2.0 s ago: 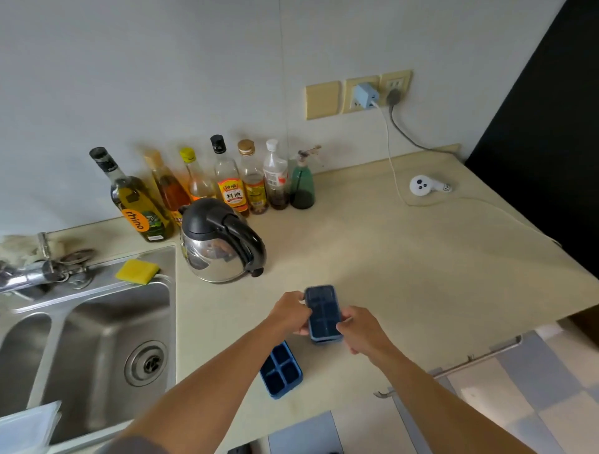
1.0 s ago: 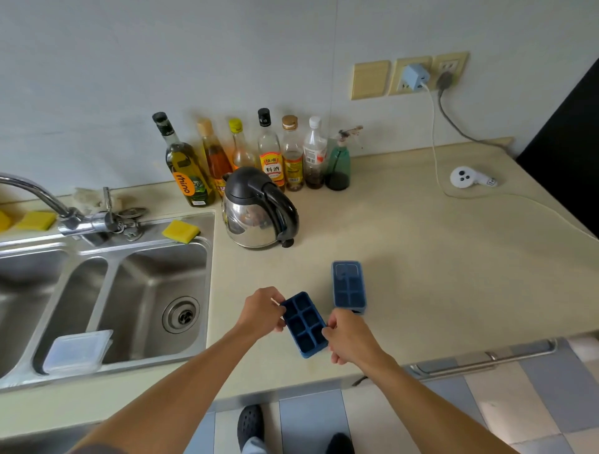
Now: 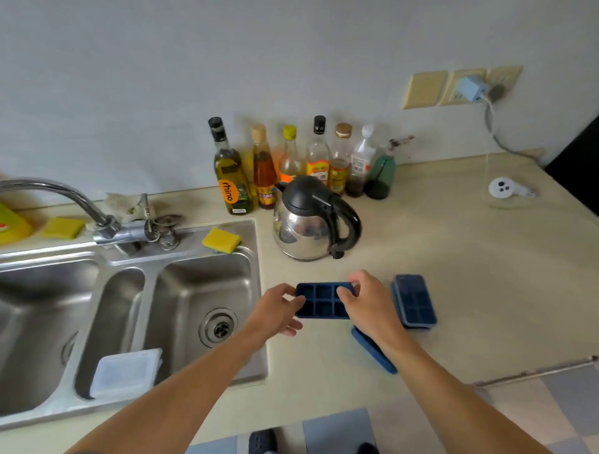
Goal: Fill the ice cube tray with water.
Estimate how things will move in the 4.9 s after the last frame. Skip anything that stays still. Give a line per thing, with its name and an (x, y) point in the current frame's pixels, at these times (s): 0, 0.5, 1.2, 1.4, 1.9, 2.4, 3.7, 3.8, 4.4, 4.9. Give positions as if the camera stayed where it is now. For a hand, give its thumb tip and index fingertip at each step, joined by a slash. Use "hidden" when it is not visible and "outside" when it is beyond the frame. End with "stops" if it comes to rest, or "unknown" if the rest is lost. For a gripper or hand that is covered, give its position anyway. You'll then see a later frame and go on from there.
blue ice cube tray: (324, 301) (199, 311) (215, 320) (213, 320) (211, 326) stops
steel kettle with black handle: (312, 219) (312, 219) (312, 219) (312, 219) (312, 219) (312, 219) (273, 312) (266, 319) (232, 349) (219, 347)
left hand: (302, 297)/(299, 297) (183, 307)/(185, 311) (199, 319)/(201, 323) (194, 317)/(193, 322) (222, 301)/(227, 303) (252, 310)/(257, 317) (214, 331)/(224, 325) (213, 337)/(220, 327) (191, 345)/(214, 349) (182, 355)/(189, 372)
right hand: (342, 287)/(346, 281) (218, 302)/(226, 297) (229, 315)/(226, 312) (227, 313)/(230, 313) (293, 250)/(294, 258) (347, 198)/(350, 223) (291, 315)/(279, 358) (283, 321)/(275, 362) (228, 318)/(244, 365) (200, 301)/(214, 343)

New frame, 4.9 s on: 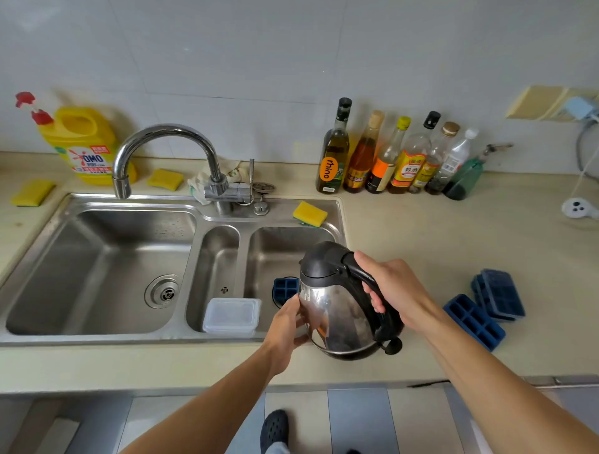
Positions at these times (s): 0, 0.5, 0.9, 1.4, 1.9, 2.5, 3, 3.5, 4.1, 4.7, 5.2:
steel kettle with black handle: (341, 301) (331, 298) (331, 298) (337, 298) (348, 300) (361, 303) (367, 302) (367, 299) (355, 297) (346, 296) (349, 293)
left hand: (301, 303)/(314, 317) (291, 303)/(304, 318) (290, 302)/(304, 315) (298, 304)/(310, 311) (306, 310)/(316, 314) (318, 310)/(333, 315) (319, 305)/(335, 312) (320, 298)/(334, 306) (309, 300)/(325, 308) (301, 300)/(314, 304) (302, 295)/(316, 300)
right hand: (354, 253)/(366, 290) (340, 246)/(350, 281) (339, 247)/(350, 282) (346, 247)/(359, 281) (354, 248)/(368, 283) (370, 249)/(384, 285) (379, 246)/(393, 285) (379, 242)/(390, 280) (364, 241)/(376, 278) (352, 240)/(365, 276) (358, 239)/(371, 276)

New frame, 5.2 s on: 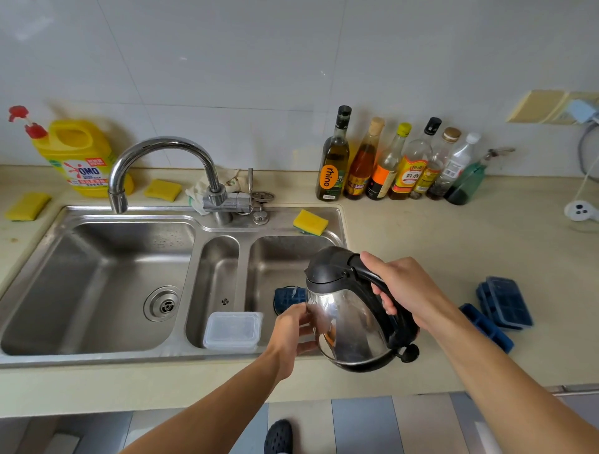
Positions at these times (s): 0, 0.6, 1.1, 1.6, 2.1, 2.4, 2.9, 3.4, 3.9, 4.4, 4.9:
steel kettle with black handle: (353, 308) (373, 264) (395, 228) (406, 221) stops
clear plastic tray lid: (233, 330) (233, 330) (233, 330) (233, 330) (233, 330) (233, 330) (243, 324) (307, 294) (293, 291) (293, 296) (293, 296)
left hand: (304, 309)/(318, 314) (350, 259)/(345, 257) (401, 223)/(384, 220) (391, 226)/(382, 224) (242, 286)/(245, 287) (221, 311)/(215, 308) (225, 307)/(220, 301) (280, 285)/(285, 280) (274, 288)/(277, 290) (277, 289)/(280, 288) (275, 295)/(273, 296)
right hand: (362, 253)/(375, 292) (417, 233)/(416, 271) (445, 209)/(449, 236) (443, 200)/(444, 208) (281, 291)/(290, 297) (261, 323)/(273, 334) (261, 320)/(274, 326) (327, 292)/(329, 296) (307, 300)/(308, 300) (310, 297)/(312, 301) (312, 303)/(310, 306)

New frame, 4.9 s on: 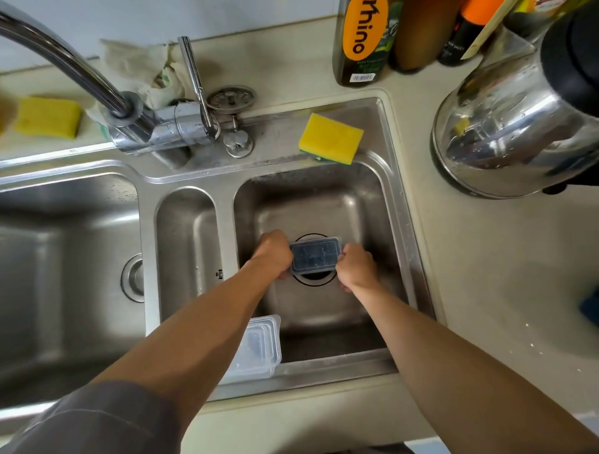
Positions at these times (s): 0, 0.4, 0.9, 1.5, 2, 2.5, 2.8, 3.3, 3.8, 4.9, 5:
blue ice cube tray: (314, 256) (314, 258) (319, 258) (370, 284) (373, 306) (360, 265) (357, 265) (361, 295) (358, 261) (279, 223) (275, 212)
clear plastic tray lid: (314, 255) (314, 257) (318, 255) (364, 272) (368, 290) (356, 251) (354, 252) (358, 283) (356, 251) (280, 216) (277, 205)
left hand: (289, 259)/(286, 258) (287, 261)/(286, 257) (298, 231)/(291, 250) (317, 206)/(325, 246) (319, 221)/(323, 261) (293, 191)/(311, 229) (298, 191)/(317, 232) (329, 203)/(316, 244) (310, 199)/(323, 231) (254, 138)/(262, 189) (247, 125)/(256, 183)
right hand: (343, 258)/(340, 260) (341, 261)/(338, 259) (343, 265)/(340, 262) (396, 221)/(413, 263) (359, 218)/(390, 261) (379, 173)/(385, 218) (374, 178)/(382, 215) (366, 192)/(377, 236) (395, 187)/(370, 239) (295, 228)/(294, 229) (293, 240)/(285, 227)

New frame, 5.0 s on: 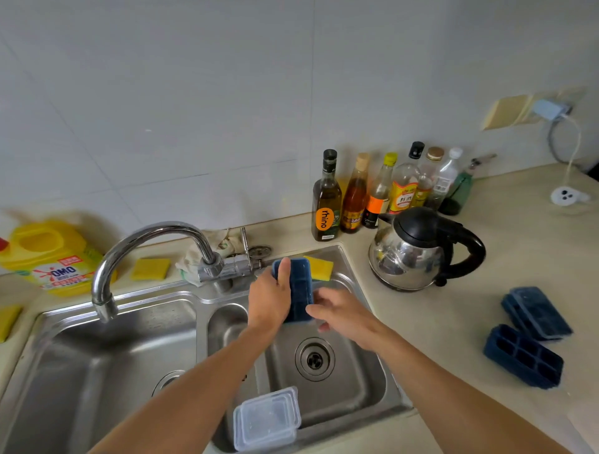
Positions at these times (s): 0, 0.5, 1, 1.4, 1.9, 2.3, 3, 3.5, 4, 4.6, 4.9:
blue ice cube tray: (298, 291) (317, 295) (485, 301) (545, 301) stops
blue ice cube tray: (524, 355) (524, 355) (524, 355) (524, 355) (524, 355) (524, 355) (525, 356) (526, 353) (526, 349) (411, 334) (327, 341)
clear plastic tray lid: (298, 289) (317, 293) (485, 299) (546, 299) stops
left hand: (285, 259)/(287, 283) (304, 263)/(304, 287) (472, 277)/(466, 289) (542, 304)/(531, 289) (549, 317)/(523, 293) (495, 330)/(488, 329) (488, 341)/(494, 337) (490, 345)/(493, 339) (488, 347)/(494, 342) (380, 333)/(382, 333) (302, 341)/(306, 342)
right hand: (306, 305)/(301, 301) (331, 310)/(329, 314) (512, 311)/(510, 322) (577, 315)/(564, 317) (573, 314)/(574, 315) (584, 338)/(596, 350) (565, 362)/(557, 360) (560, 356)/(553, 344) (562, 356)/(555, 354) (438, 329)/(435, 324) (346, 335)/(343, 329)

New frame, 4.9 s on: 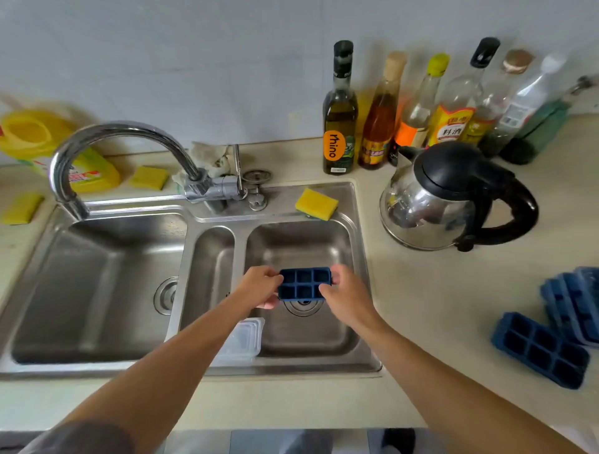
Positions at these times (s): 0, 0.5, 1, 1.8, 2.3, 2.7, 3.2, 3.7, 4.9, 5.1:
blue ice cube tray: (305, 284) (302, 288) (302, 291) (294, 295) stops
steel kettle with black handle: (447, 197) (447, 197) (447, 197) (447, 197) (437, 204) (431, 243) (399, 322) (372, 348) (334, 341) (332, 342)
left hand: (279, 278)/(283, 280) (281, 285)/(284, 288) (281, 276)/(287, 279) (356, 269)/(362, 276) (357, 278)/(367, 283) (348, 286)/(356, 294) (331, 300)/(345, 308) (307, 325)/(335, 341) (280, 325)/(300, 355) (279, 324)/(299, 356)
right hand: (324, 283)/(323, 276) (314, 291)/(305, 283) (326, 279)/(334, 268) (574, 163)/(557, 180) (520, 184)/(485, 233) (497, 246)/(457, 283) (484, 327)/(460, 389) (419, 314)/(419, 378) (336, 281)/(349, 337) (334, 280)/(347, 339)

